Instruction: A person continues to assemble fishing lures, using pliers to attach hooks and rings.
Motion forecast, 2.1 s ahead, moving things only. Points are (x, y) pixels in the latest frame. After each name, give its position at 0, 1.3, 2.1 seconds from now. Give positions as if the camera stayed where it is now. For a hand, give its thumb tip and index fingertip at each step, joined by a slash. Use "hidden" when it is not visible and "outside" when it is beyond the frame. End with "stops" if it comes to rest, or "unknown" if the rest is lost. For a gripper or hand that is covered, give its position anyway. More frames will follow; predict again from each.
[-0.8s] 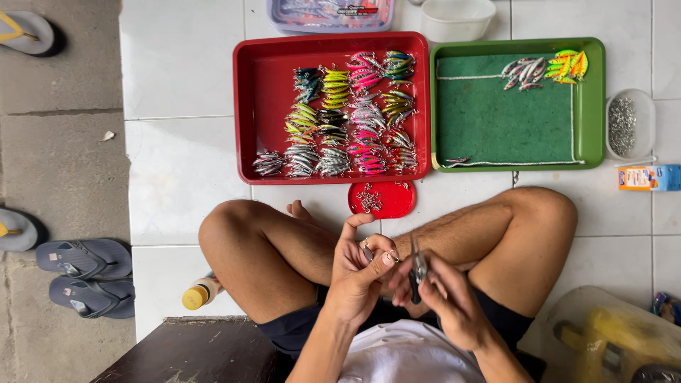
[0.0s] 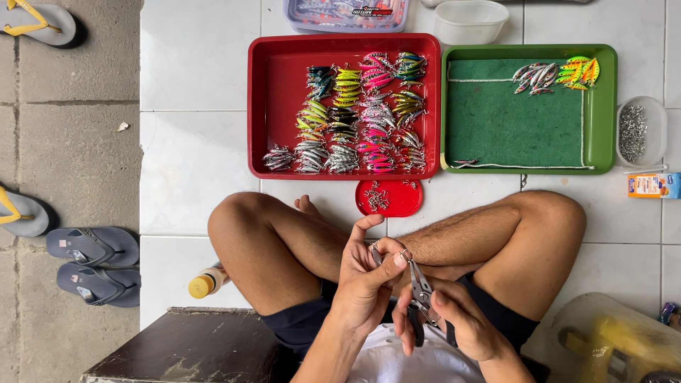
split ring pliers with black handles: (424, 298) (426, 305) (436, 277)
small silver fishing lure: (377, 256) (384, 265) (378, 240)
left hand: (404, 258)/(382, 222) (412, 261)/(389, 232) (387, 249)/(374, 227)
right hand: (431, 296)/(403, 314) (440, 309)/(403, 327) (445, 269)/(419, 285)

